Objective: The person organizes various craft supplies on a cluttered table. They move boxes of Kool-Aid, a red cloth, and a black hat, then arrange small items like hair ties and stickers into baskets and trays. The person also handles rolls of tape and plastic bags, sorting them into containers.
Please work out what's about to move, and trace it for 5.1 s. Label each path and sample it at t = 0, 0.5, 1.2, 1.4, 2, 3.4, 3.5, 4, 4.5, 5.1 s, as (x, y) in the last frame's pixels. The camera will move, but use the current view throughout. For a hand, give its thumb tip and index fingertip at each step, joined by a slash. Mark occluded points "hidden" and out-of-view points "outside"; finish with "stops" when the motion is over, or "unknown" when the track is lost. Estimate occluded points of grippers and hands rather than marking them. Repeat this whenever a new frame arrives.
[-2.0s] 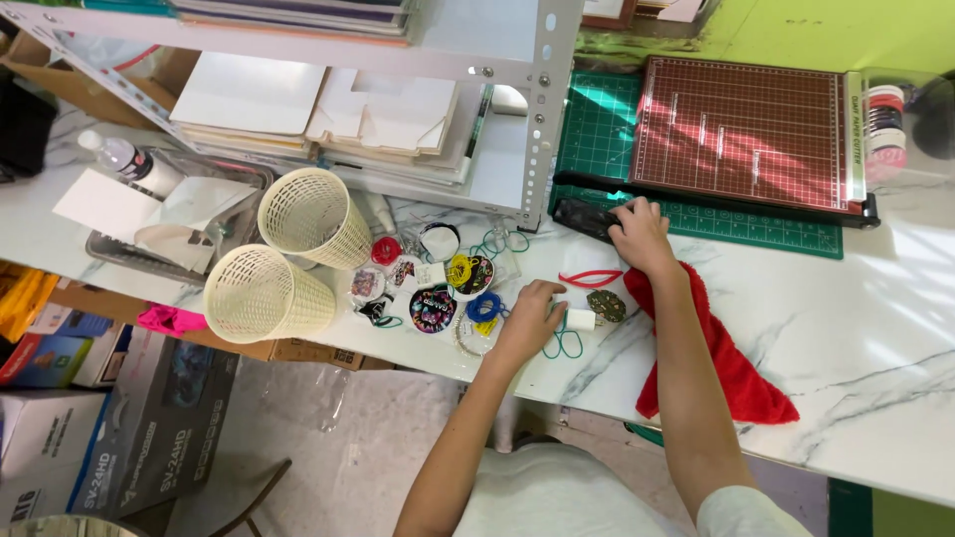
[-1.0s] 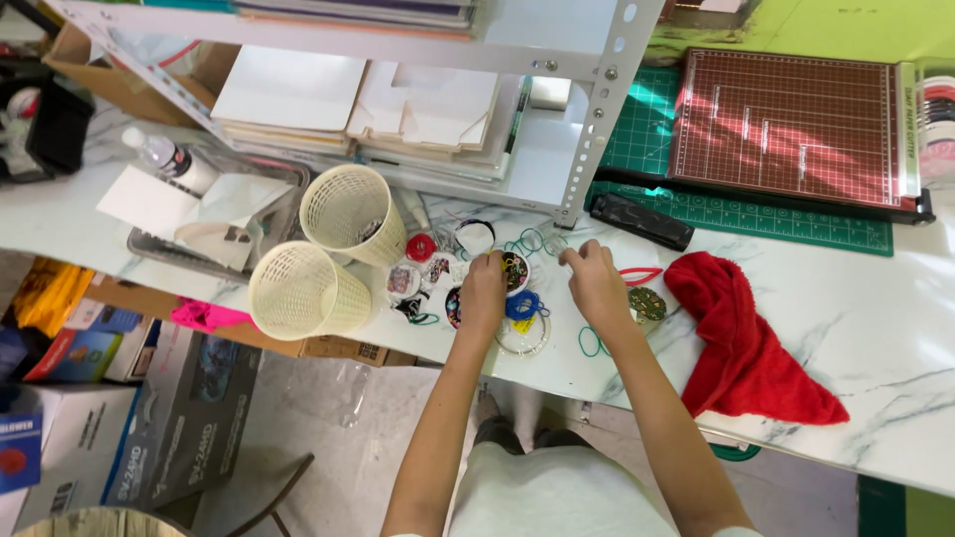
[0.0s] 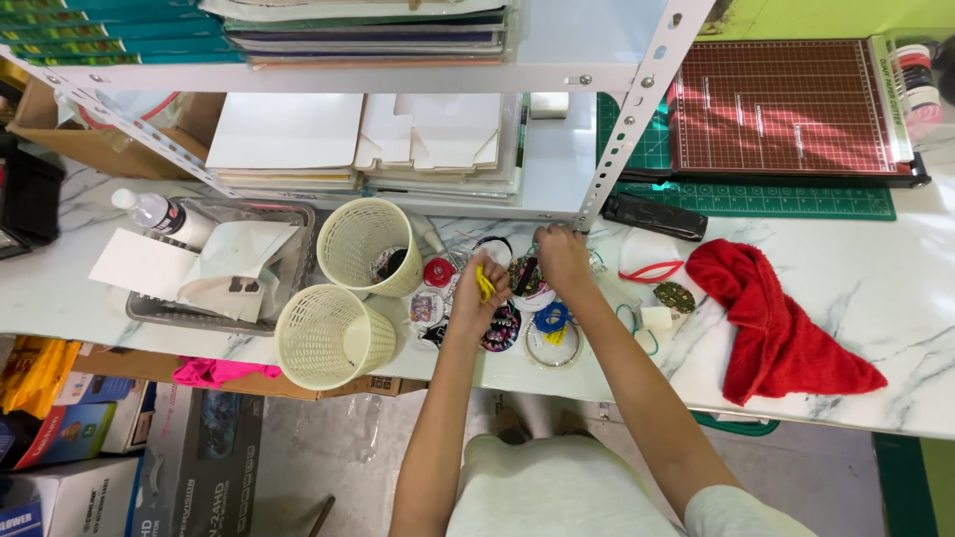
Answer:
yellow hair ties: (485, 282) (493, 269) (518, 251) hidden hidden (514, 250) stops
stack of round stickers with dark floral top: (530, 279) (530, 279) (524, 284) (519, 262) (509, 275) (442, 347) (440, 349) (444, 334) (432, 317) (464, 369)
round black sticker with colorful print: (498, 327) (498, 327) (498, 327) (498, 327) (498, 327) (482, 332) (484, 335) (488, 318) (443, 315) (466, 369)
left hand: (477, 248)/(484, 271) (481, 247)/(492, 256) (509, 262)/(513, 243) (492, 270)/(489, 248) (482, 296)/(490, 277) (437, 360)/(440, 327) (438, 362)/(442, 330) (452, 341)/(444, 312) (432, 311)/(432, 292) (459, 378)/(473, 349)
right hand: (539, 249)/(539, 244) (536, 258)/(538, 254) (528, 276)/(539, 272) (534, 262)/(531, 264) (535, 263)/(541, 258) (473, 355)/(466, 314) (477, 352)/(470, 313) (493, 306)/(496, 292) (481, 321)/(480, 310) (492, 347)/(497, 304)

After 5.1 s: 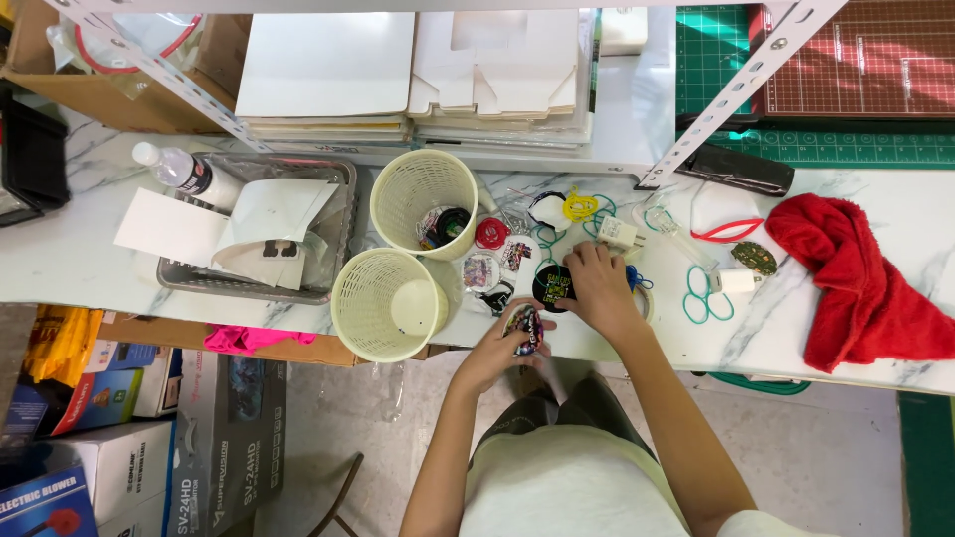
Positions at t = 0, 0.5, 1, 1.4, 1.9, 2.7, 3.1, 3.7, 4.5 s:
stack of round stickers with dark floral top: (521, 330) (519, 323) (525, 295) hidden hidden hidden hidden hidden hidden
round black sticker with colorful print: (528, 330) (527, 323) (529, 295) (536, 259) (539, 271) hidden hidden hidden hidden
white square sheet with black and yellow round sticker: (554, 288) (556, 300) (593, 261) (586, 237) (582, 284) (516, 311) (487, 333) (497, 327) (481, 337)
small round white printed sticker: (516, 255) (516, 255) (516, 255) (516, 255) (516, 255) (516, 255) (512, 253) (508, 320) (487, 332)
left hand: (530, 340)/(543, 309) (527, 329)/(537, 300) (543, 303)/(547, 273) (567, 253)/(538, 229) (577, 279)/(555, 247) (508, 298)/(514, 276) (476, 323)/(484, 294) (496, 315)/(496, 291) (473, 328)/(476, 312)
right hand: (560, 308)/(566, 262) (567, 293)/(567, 279) (606, 253)/(606, 238) (608, 233)/(615, 218) (590, 237)/(585, 219) (547, 254)/(545, 244) (523, 242)/(521, 225) (528, 257)/(532, 251) (523, 245)/(531, 237)

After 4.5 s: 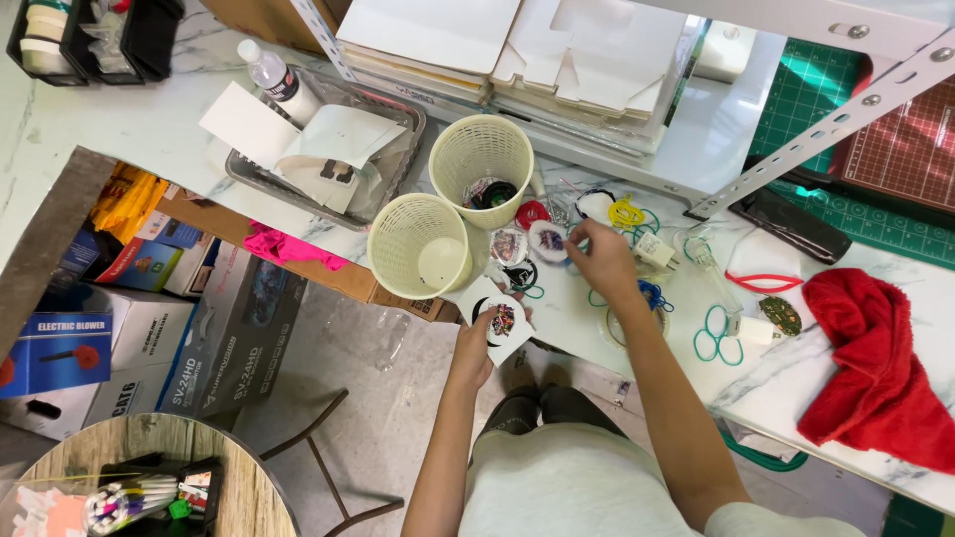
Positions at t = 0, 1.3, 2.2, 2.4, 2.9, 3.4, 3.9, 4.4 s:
white square sheet with black and yellow round sticker: (495, 321) (513, 304) (303, 363) (251, 347) (197, 247) (101, 177) (47, 152) (38, 147)
round white sticker with purple print: (549, 242) (530, 325) (286, 381) (223, 352) (168, 242) (73, 169) (27, 144) (26, 140)
left hand: (491, 309)/(499, 296) (516, 313)/(521, 288) (258, 383)/(266, 368) (185, 358)/(195, 341) (96, 235)/(99, 216) outside outside outside
right hand: (565, 245)/(574, 239) (553, 350)/(534, 317) (226, 437)/(165, 416) (158, 365)/(117, 333) (89, 224)/(91, 227) outside outside outside

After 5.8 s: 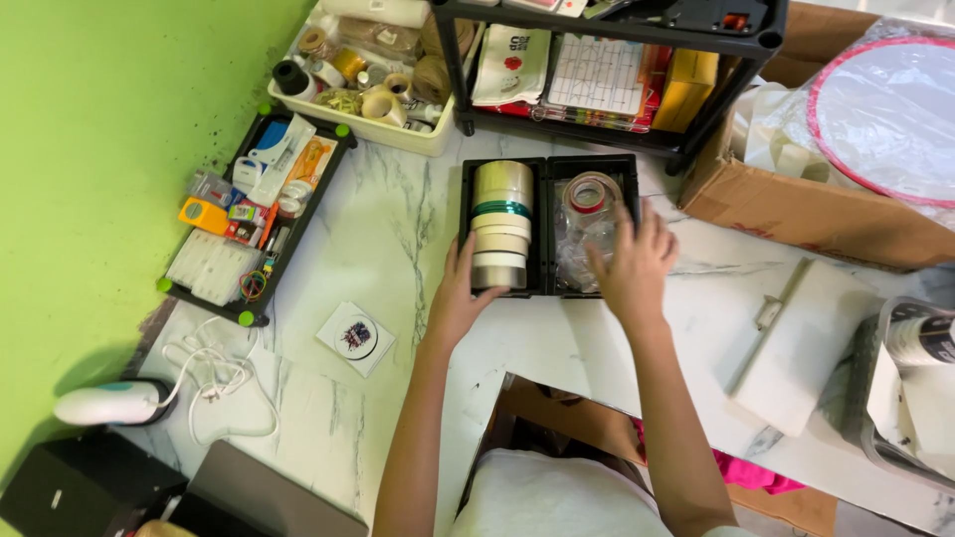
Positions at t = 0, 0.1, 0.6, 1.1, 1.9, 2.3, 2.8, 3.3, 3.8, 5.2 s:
black two-compartment organizer bin: (548, 225) (553, 231) (555, 243) (573, 272) (694, 348) (684, 333) stops
bunch of thin white and red tape rolls: (591, 195) (591, 195) (600, 218) (622, 248) (715, 316) (688, 305) (714, 297) (654, 292) (639, 305) (616, 280)
crumpled clear plastic bags: (582, 257) (582, 257) (589, 278) (609, 316) (726, 395) (746, 406) (746, 406) (746, 406) (707, 394) (822, 376)
left hand: (509, 292)/(471, 231) (507, 287)/(470, 230) (510, 295)/(480, 250) (518, 331)/(486, 281) (630, 403)/(587, 326) (684, 389)/(681, 336) (700, 365)/(696, 328) (674, 289)/(675, 275) (648, 295)/(658, 288) (622, 278)/(632, 270)
right hand: (582, 250)/(614, 209) (622, 242)/(668, 210) (630, 263)/(637, 243) (661, 309)/(668, 284) (763, 386)/(781, 358) (740, 315)/(745, 306) (779, 310)/(784, 296) (734, 378)/(777, 296) (701, 433)/(682, 340) (742, 369)/(773, 300)

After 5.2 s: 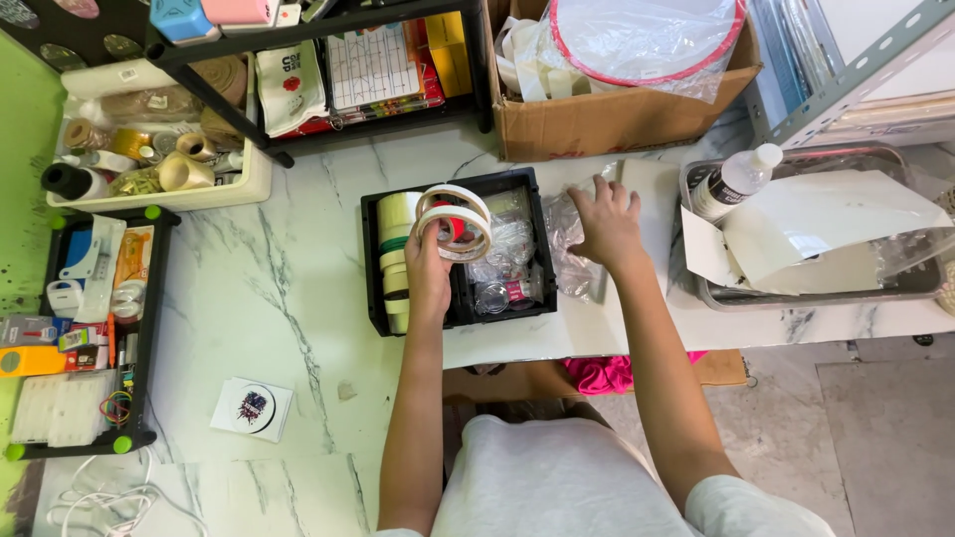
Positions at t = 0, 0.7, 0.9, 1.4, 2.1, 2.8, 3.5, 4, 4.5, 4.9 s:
crumpled clear plastic bags: (579, 239) (602, 231) stops
clear zip bag with red line: (507, 239) (510, 233) (508, 236) (609, 200) (617, 225) stops
small clear plastic packet: (491, 295) (491, 295) (491, 295) (491, 295) (491, 295) (505, 287) (572, 237) (595, 228) hidden hidden
right hand: (570, 259)/(569, 190) (510, 230)/(496, 202) (506, 239)/(498, 209) (601, 209)/(614, 178) (500, 277)/(495, 248) (514, 303)/(498, 280) (547, 272)/(540, 263) (544, 294)/(528, 281) (608, 216)/(590, 212) (500, 268)/(493, 234)

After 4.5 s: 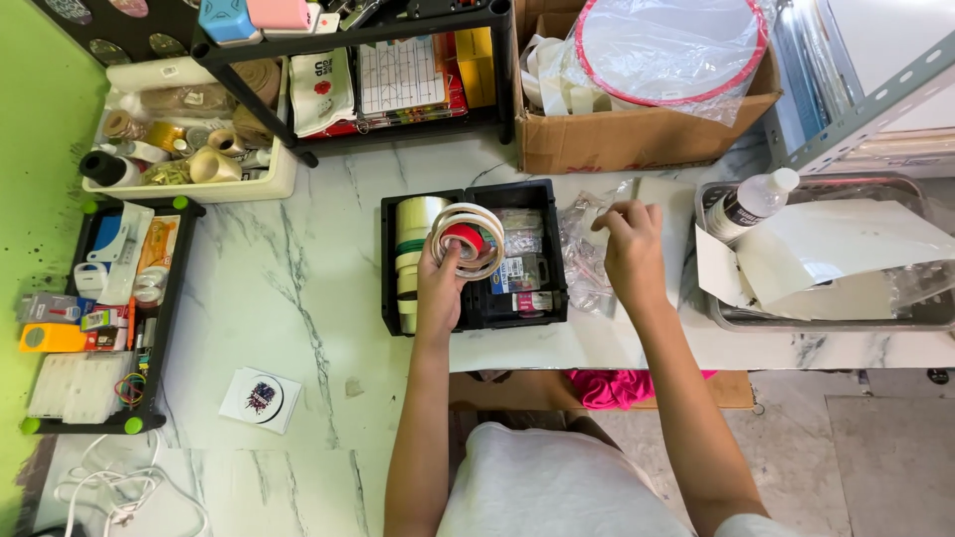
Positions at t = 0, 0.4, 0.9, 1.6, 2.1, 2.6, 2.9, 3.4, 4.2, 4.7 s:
black two-compartment organizer bin: (473, 257) (473, 257) (473, 257) (473, 257) (473, 257) (473, 257) (473, 257) (473, 257) (487, 251) (514, 239)
bunch of thin white and red tape rolls: (467, 242) (456, 242) (446, 254) (453, 253) (454, 253) (457, 251) (489, 256) (528, 232) (510, 224) (534, 209)
left hand: (454, 241)/(455, 224) (446, 240)/(452, 229) (434, 253)/(439, 241) (441, 251)/(446, 239) (442, 250)/(446, 238) (443, 249)/(450, 237) (473, 247)/(463, 225) (522, 233)/(524, 203) (430, 267)/(386, 250) (469, 260)/(421, 243)
right hand: (617, 232)/(599, 227) (510, 280)/(504, 246) (518, 303)/(504, 222) (522, 313)/(495, 230) (521, 310)/(495, 233) (527, 307)/(500, 230) (524, 312)/(495, 230) (559, 266)/(566, 225) (562, 261)/(575, 225) (593, 244)/(601, 215)

